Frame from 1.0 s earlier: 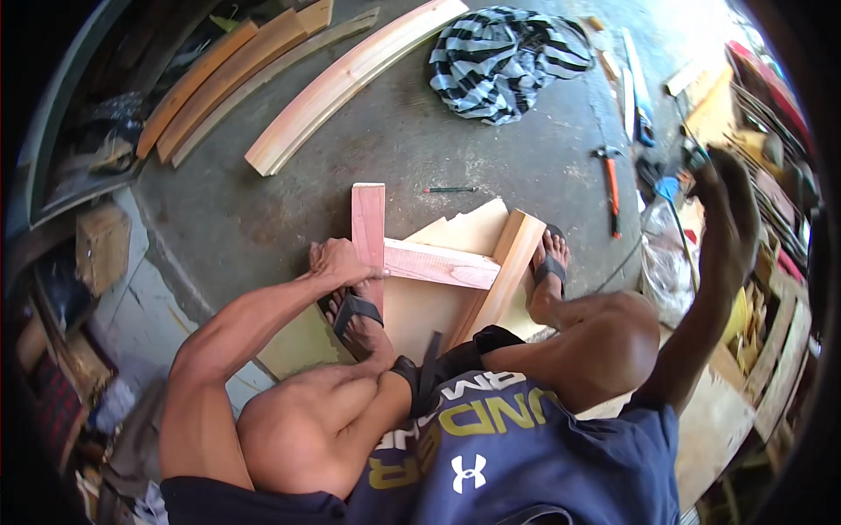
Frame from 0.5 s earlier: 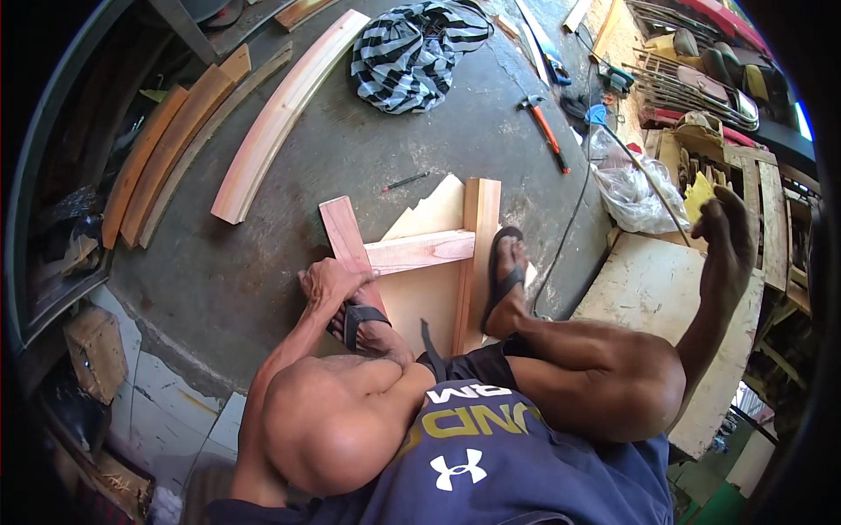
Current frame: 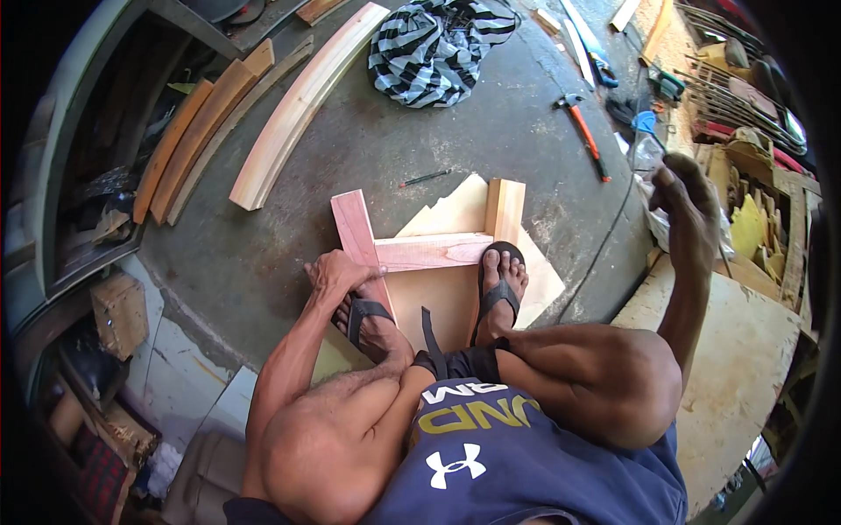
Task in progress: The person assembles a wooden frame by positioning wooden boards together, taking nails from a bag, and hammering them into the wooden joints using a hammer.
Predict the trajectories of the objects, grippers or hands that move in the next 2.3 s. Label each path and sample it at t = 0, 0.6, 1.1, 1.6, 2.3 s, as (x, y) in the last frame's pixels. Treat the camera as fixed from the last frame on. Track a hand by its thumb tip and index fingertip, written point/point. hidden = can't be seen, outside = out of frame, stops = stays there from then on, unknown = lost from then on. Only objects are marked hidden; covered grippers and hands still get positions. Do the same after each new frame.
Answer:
claw hammer with orange handle: (585, 133) (585, 133) (587, 133) (613, 176) (453, 241)
small metal nail: (658, 143) (447, 170) (379, 222) (383, 230) hidden
left hand: (367, 279)/(342, 265) (446, 190)/(446, 178) (386, 224)/(381, 225) (385, 226)/(381, 227) (393, 236)/(388, 236)
right hand: (670, 172)/(666, 154) (462, 171)/(459, 164) (574, 140)/(587, 133) (608, 183)/(611, 178) (455, 242)/(458, 232)

